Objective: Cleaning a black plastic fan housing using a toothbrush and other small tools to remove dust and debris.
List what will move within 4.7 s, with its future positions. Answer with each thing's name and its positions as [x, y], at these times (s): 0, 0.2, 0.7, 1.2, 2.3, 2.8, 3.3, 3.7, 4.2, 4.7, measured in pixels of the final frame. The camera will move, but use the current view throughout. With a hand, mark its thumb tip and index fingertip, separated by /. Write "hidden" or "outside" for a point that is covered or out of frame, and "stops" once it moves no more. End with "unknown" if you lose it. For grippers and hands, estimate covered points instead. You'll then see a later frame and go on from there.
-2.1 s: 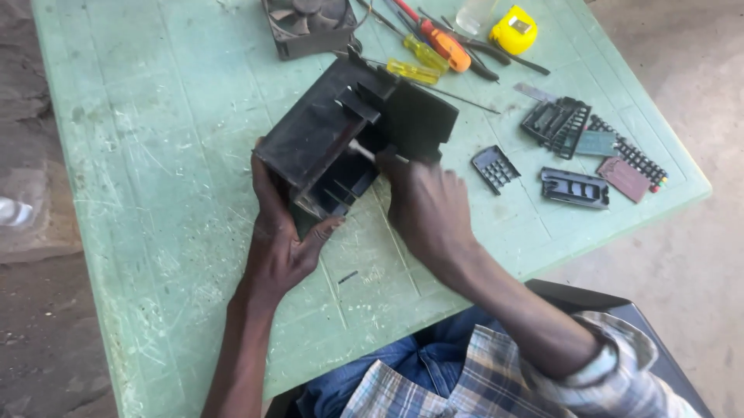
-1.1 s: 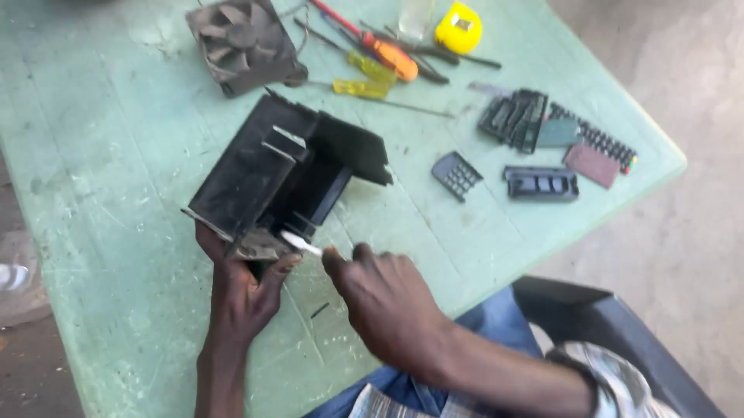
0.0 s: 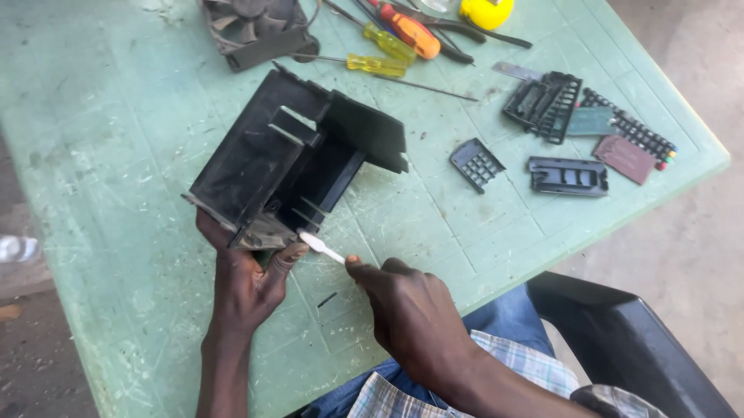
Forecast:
black plastic fan housing: [293, 158] [294, 157] [251, 151] [252, 143] [284, 140] [296, 130] [305, 106] [303, 112] [305, 122] [308, 126]
white and green toothbrush: [337, 258] [335, 264] [357, 276] [353, 259] [330, 226] [363, 243] [318, 211] [295, 199] [353, 231] [373, 237]
left hand: [305, 243]/[217, 191] [300, 239]/[215, 190] [269, 241]/[193, 187] [279, 237]/[212, 202] [286, 236]/[187, 171] [280, 154]/[178, 69] [294, 117]/[214, 38] [297, 122]/[215, 40] [299, 131]/[220, 45] [303, 134]/[226, 52]
right hand: [373, 284]/[345, 255] [370, 295]/[342, 261] [384, 304]/[363, 277] [384, 292]/[362, 271] [361, 237]/[343, 226] [404, 280]/[379, 246] [354, 234]/[329, 214] [358, 224]/[310, 207] [418, 260]/[381, 242] [419, 266]/[386, 246]

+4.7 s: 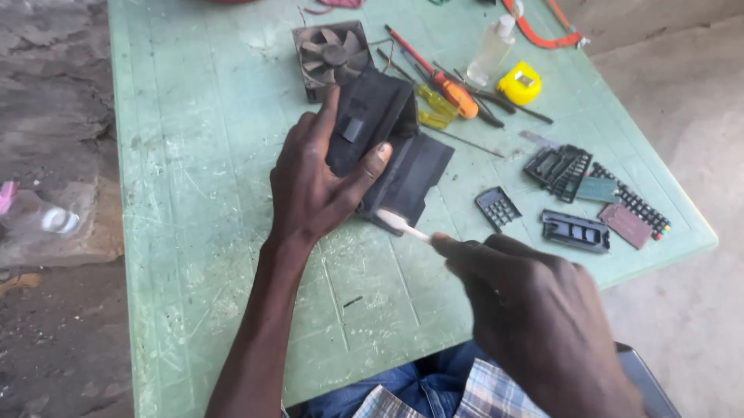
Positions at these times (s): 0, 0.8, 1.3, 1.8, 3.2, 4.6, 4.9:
black plastic fan housing: [384, 145] [360, 186] [307, 217] [299, 220] [346, 170] [363, 176] [365, 169]
white and green toothbrush: [421, 236] [418, 262] [409, 258] [363, 241] [375, 234] [389, 220] [386, 188]
left hand: [384, 149]/[334, 85] [344, 260]/[293, 212] [325, 278]/[317, 258] [273, 262]/[285, 257] [344, 249]/[292, 202] [346, 251]/[304, 188] [347, 250]/[300, 188]
right hand: [456, 262]/[429, 245] [438, 277]/[419, 265] [422, 277]/[410, 255] [394, 268]/[370, 250] [400, 256]/[382, 238] [431, 231]/[404, 217] [414, 221]/[386, 207]

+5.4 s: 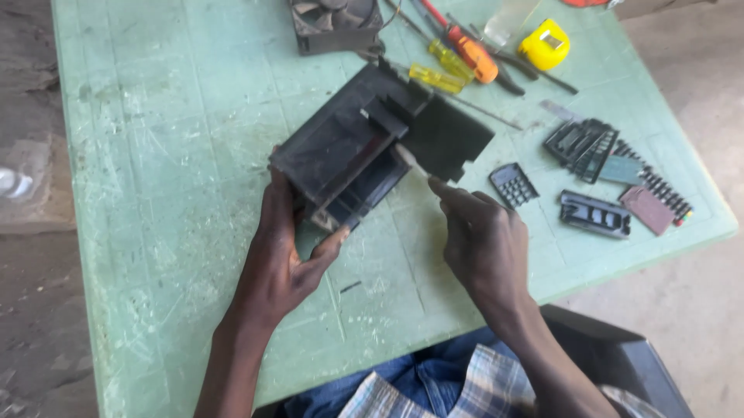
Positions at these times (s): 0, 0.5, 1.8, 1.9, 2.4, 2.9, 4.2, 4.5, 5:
black plastic fan housing: [374, 142] [369, 122] [373, 179] [378, 180] [395, 203] [394, 211] [376, 210] stops
white and green toothbrush: [423, 172] [419, 167] [585, 245] [576, 238] [432, 187] [393, 190] [371, 189] [371, 200] [386, 178]
left hand: [342, 225]/[275, 148] [343, 222]/[286, 148] [368, 113]/[367, 126] [381, 80]/[383, 70] [321, 225]/[313, 192] [318, 162]/[335, 156] [314, 167]/[333, 154] [316, 165]/[334, 152] [317, 171]/[336, 161]
right hand: [444, 208]/[422, 180] [447, 219]/[427, 218] [613, 282]/[606, 252] [618, 265]/[600, 240] [469, 201]/[448, 185] [442, 208]/[412, 197] [421, 224]/[402, 216] [420, 223]/[408, 215] [430, 215]/[416, 221]

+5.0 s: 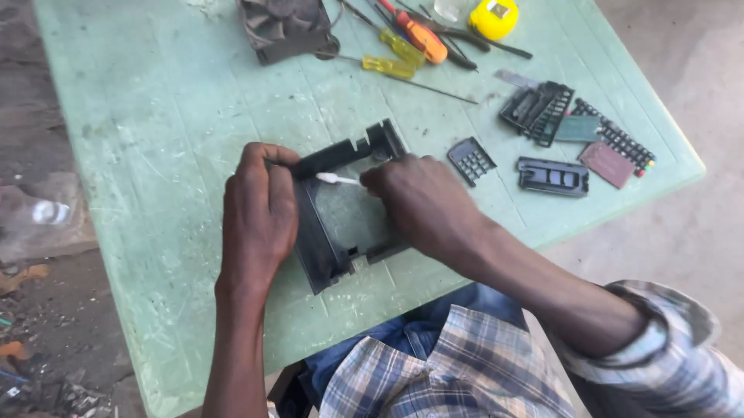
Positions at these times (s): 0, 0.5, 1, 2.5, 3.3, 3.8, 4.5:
black plastic fan housing: [346, 206] [353, 210] [353, 212] [351, 251] [343, 248] [317, 254] [272, 217]
white and green toothbrush: [349, 181] [338, 193] [472, 171] [451, 174] [433, 167] [426, 222] [414, 225]
left hand: [278, 183]/[298, 172] [277, 179]/[295, 166] [282, 150]/[302, 151] [246, 217]/[271, 233] [216, 280]/[251, 229] [286, 351]/[227, 297] [236, 150]/[242, 188]
right hand: [390, 210]/[382, 216] [387, 217]/[375, 214] [493, 195]/[477, 178] [445, 212]/[447, 202] [402, 194]/[416, 209] [386, 247]/[402, 249] [426, 234]/[414, 215]

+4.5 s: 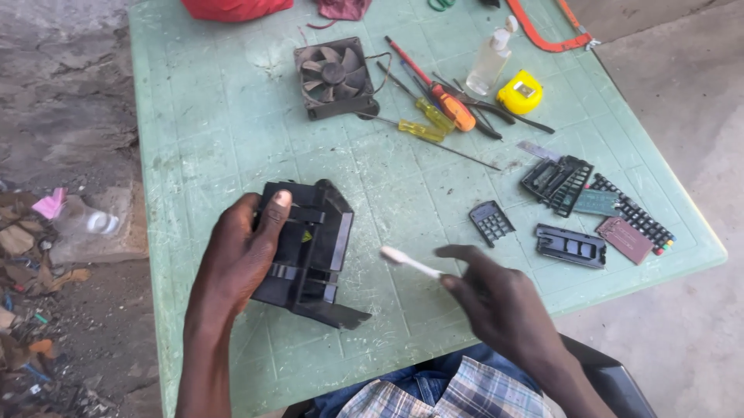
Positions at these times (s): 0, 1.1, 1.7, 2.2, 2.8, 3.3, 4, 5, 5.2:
white and green toothbrush: [432, 273] [401, 227] [428, 245] stops
clear plastic flip-top bottle: [489, 64] [489, 64] [485, 63] [486, 129] [341, 244] [344, 239] [345, 234] stops
left hand: [284, 196]/[283, 227] [290, 192]/[286, 198] [294, 194]/[281, 201] [294, 192]/[281, 222] [291, 190]/[271, 226] [290, 193]/[275, 225] [291, 190]/[266, 226] stops
right hand: [443, 282]/[433, 263] [422, 247]/[412, 235] [477, 70]/[499, 47] [481, 143]/[474, 129] [356, 242]/[337, 227] [345, 233]/[330, 220] [350, 233]/[334, 221] [347, 232]/[331, 221] [342, 232]/[329, 221]

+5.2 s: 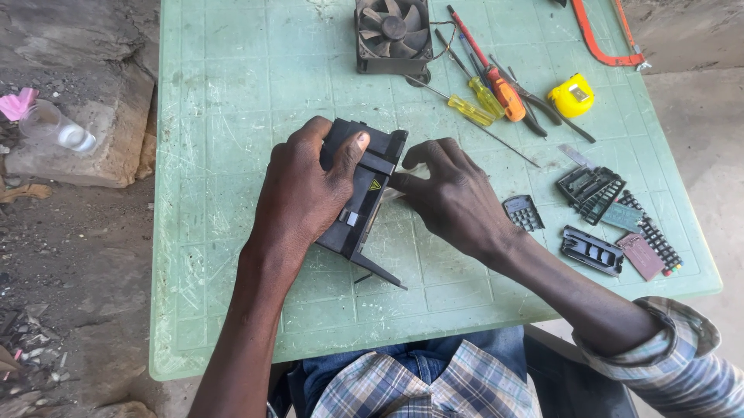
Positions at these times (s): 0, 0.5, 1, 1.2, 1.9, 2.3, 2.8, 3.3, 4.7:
black plastic fan housing: [358, 195] [360, 195] [359, 197] [358, 196] [359, 196] [363, 201] [373, 213] [373, 208] [391, 212]
white and green toothbrush: [471, 225] [471, 225] [471, 225] [471, 225] [471, 225] [471, 225] [471, 225] [471, 225] [399, 255]
clear plastic flip-top bottle: [393, 195] [392, 199] [395, 197] [397, 196] [403, 192] [570, 133] [556, 48] [557, 48] hidden
left hand: [365, 135]/[324, 167] [363, 134]/[325, 167] [363, 134]/[326, 166] [363, 133]/[325, 167] [363, 132]/[326, 167] [363, 138]/[348, 142] [407, 142]/[380, 134] [407, 146]/[382, 140] [383, 224]/[366, 161]
right hand: [395, 193]/[383, 178] [397, 195]/[378, 179] [393, 192]/[378, 182] [400, 192]/[377, 185] [402, 198]/[392, 180] [562, 141]/[587, 111] [549, 55]/[584, 33] [549, 74]/[584, 36] [425, 277]/[415, 262]

